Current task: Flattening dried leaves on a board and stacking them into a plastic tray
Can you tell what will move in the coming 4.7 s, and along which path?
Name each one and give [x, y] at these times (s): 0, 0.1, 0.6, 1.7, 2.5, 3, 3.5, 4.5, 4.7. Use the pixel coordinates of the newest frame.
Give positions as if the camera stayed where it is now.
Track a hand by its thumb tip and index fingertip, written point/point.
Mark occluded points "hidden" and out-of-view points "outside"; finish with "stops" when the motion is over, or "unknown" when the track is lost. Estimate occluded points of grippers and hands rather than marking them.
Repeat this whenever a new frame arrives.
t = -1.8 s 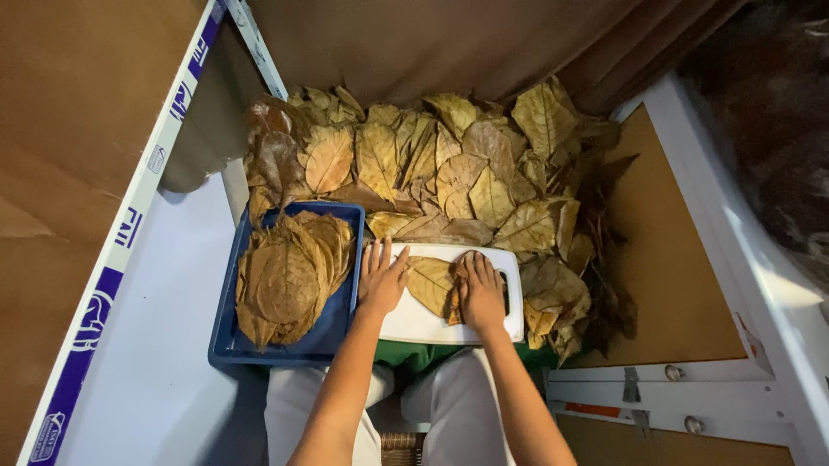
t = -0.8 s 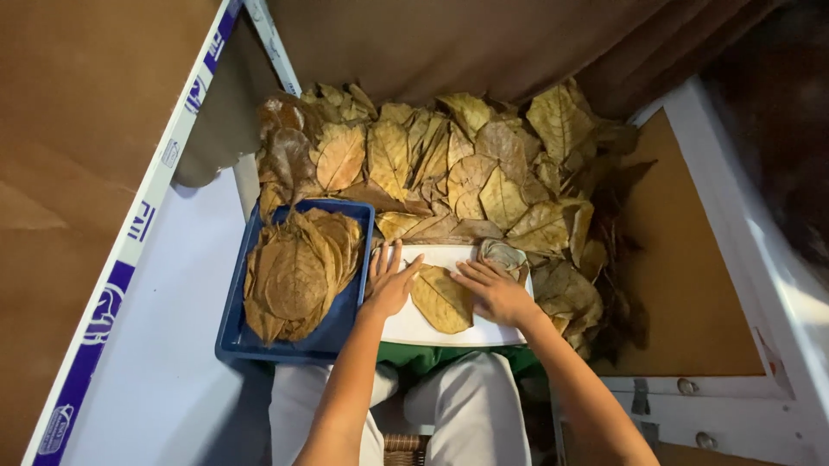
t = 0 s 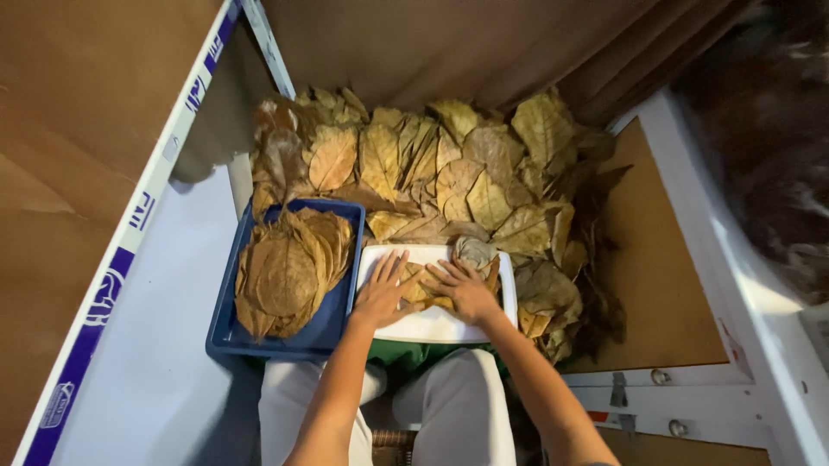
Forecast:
yellow-brown dried leaf: [425, 286] [424, 284] [427, 287] [428, 312] [436, 311] [439, 304] [448, 275] [429, 265] [419, 272]
left hand: [421, 309]/[424, 272] [425, 321]/[423, 277] [411, 294]/[410, 280] [400, 299]/[424, 283] [410, 303]/[415, 291] [416, 303]/[418, 291] [423, 304]/[421, 300] [427, 302]/[412, 288] [430, 300]/[417, 272]
right hand: [435, 304]/[423, 284] [430, 307]/[421, 286] [435, 307]/[429, 274] [434, 321]/[424, 293] [431, 309]/[433, 300] [435, 312]/[435, 295] [434, 292]/[436, 292] [434, 289]/[446, 255] [430, 296]/[433, 276]

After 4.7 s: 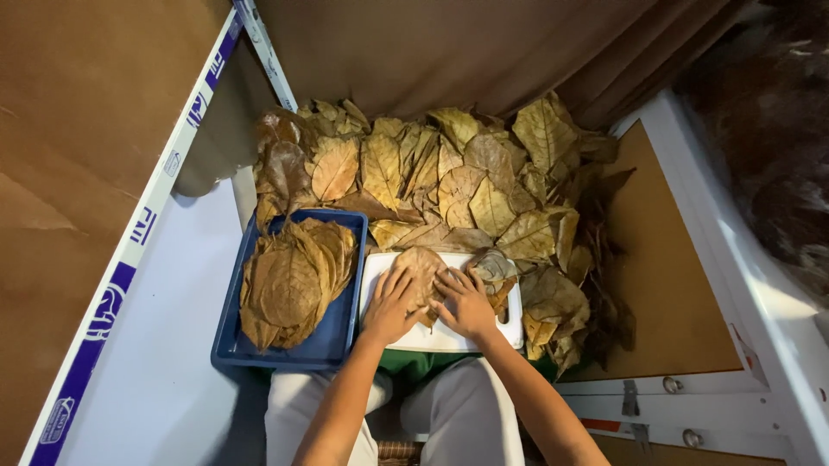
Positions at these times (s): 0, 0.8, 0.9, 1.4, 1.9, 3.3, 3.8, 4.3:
crumpled stained cloth: [492, 271] [421, 300] [423, 297] [467, 273] [415, 311] [401, 298] [407, 241] [394, 323]
left hand: [431, 309]/[417, 281] [433, 326]/[419, 282] [432, 325]/[413, 282] [430, 326]/[400, 272] [419, 324]/[389, 273] [420, 320]/[389, 270] [425, 320]/[399, 269] [421, 328]/[400, 274]
right hand: [431, 305]/[434, 284] [421, 323]/[417, 298] [425, 314]/[420, 291] [458, 271]/[459, 263] [414, 311]/[400, 296] [404, 312]/[392, 293] [413, 256]/[411, 238] [414, 330]/[407, 310]

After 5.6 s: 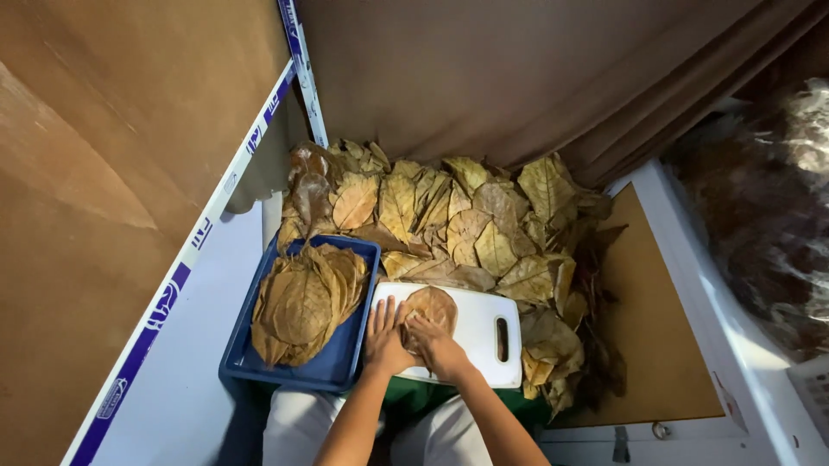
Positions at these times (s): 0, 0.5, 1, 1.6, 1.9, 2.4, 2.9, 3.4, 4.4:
crumpled stained cloth: [417, 333] [426, 279] [419, 337] [452, 283] [417, 351] [429, 301] [428, 322] stops
right hand: [411, 348]/[406, 323] [422, 284]/[422, 271] [422, 350]/[415, 333] [454, 284]/[451, 277] [428, 367]/[421, 343] [429, 305]/[426, 290] [436, 331]/[438, 309] [417, 327]/[412, 307] [422, 330]/[415, 314]

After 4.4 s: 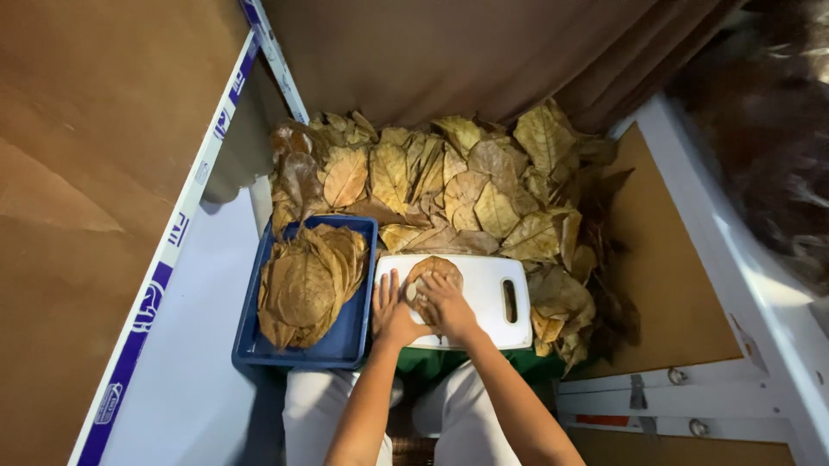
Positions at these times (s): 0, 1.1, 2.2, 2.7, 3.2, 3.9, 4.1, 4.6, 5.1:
crumpled stained cloth: [424, 293] [422, 293] [430, 277] [443, 253] [432, 295] [439, 282] [432, 312] [439, 261] [423, 309]
left hand: [442, 331]/[409, 276] [439, 327]/[406, 271] [445, 330]/[411, 279] [443, 333]/[411, 274] [445, 331]/[413, 273] [444, 328]/[412, 271] [436, 327]/[412, 272] [449, 327]/[414, 273] [435, 310]/[417, 269]
right hand: [423, 302]/[415, 287] [418, 304]/[410, 283] [426, 287]/[422, 271] [451, 257]/[447, 244] [433, 300]/[430, 279] [449, 293]/[449, 270] [441, 325]/[435, 305] [438, 267]/[437, 250] [429, 324]/[421, 308]

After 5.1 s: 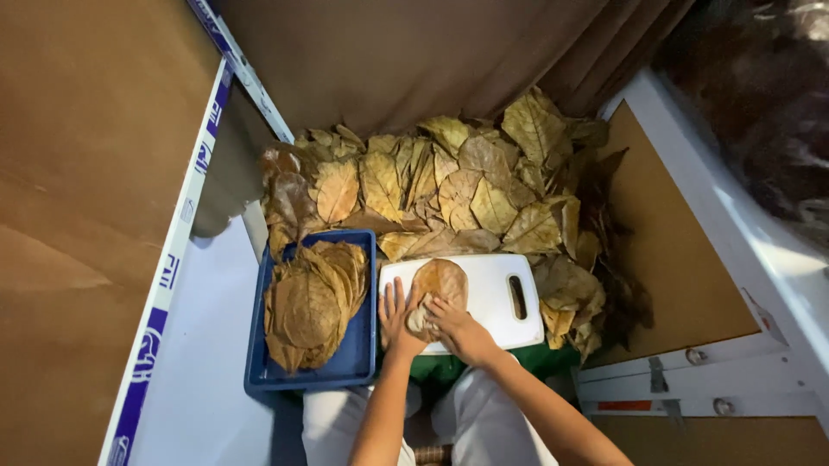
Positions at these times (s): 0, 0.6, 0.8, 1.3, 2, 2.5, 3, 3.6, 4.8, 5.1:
crumpled stained cloth: [426, 317] [414, 271] [427, 260] [425, 311] [429, 254] [433, 292] [443, 253] [443, 288] [425, 294] [424, 260]
left hand: [439, 316]/[415, 278] [453, 333]/[405, 288] [449, 333]/[404, 281] [441, 325]/[403, 278] [448, 330]/[416, 282] [450, 331]/[416, 288] [450, 332]/[416, 283] [451, 329]/[416, 292] stops
right hand: [433, 332]/[424, 317] [414, 283]/[406, 266] [429, 260]/[426, 250] [425, 321]/[413, 307] [429, 259]/[422, 248] [435, 301]/[430, 285] [444, 257]/[441, 244] [446, 298]/[441, 280] [425, 302]/[419, 289] [420, 271]/[418, 258]

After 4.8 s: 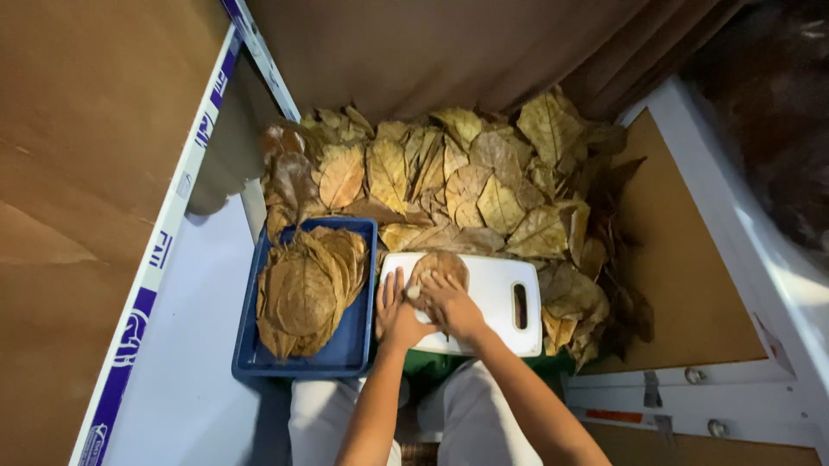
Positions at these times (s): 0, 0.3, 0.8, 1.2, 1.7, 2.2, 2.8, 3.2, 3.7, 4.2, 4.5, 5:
crumpled stained cloth: [426, 293] [427, 257] [427, 308] [430, 294] [466, 274] [431, 280] [426, 316] [415, 288] [442, 277] [434, 286] [437, 258] [429, 316]
left hand: [447, 328]/[415, 271] [452, 328]/[412, 274] [440, 328]/[408, 277] [447, 340]/[404, 285] [446, 340]/[404, 282] [447, 341]/[405, 284] [441, 337]/[403, 282] [443, 339]/[396, 282] [445, 340]/[409, 289] [443, 341]/[408, 289] [445, 339]/[409, 284] [440, 335]/[412, 283]
right hand: [426, 301]/[420, 287] [422, 268]/[421, 254] [430, 319]/[427, 304] [434, 308]/[423, 288] [475, 280]/[475, 266] [431, 292]/[427, 274] [436, 328]/[427, 311] [404, 304]/[398, 284] [448, 285]/[443, 267] [433, 299]/[429, 283] [434, 267]/[434, 251] [438, 330]/[430, 310]

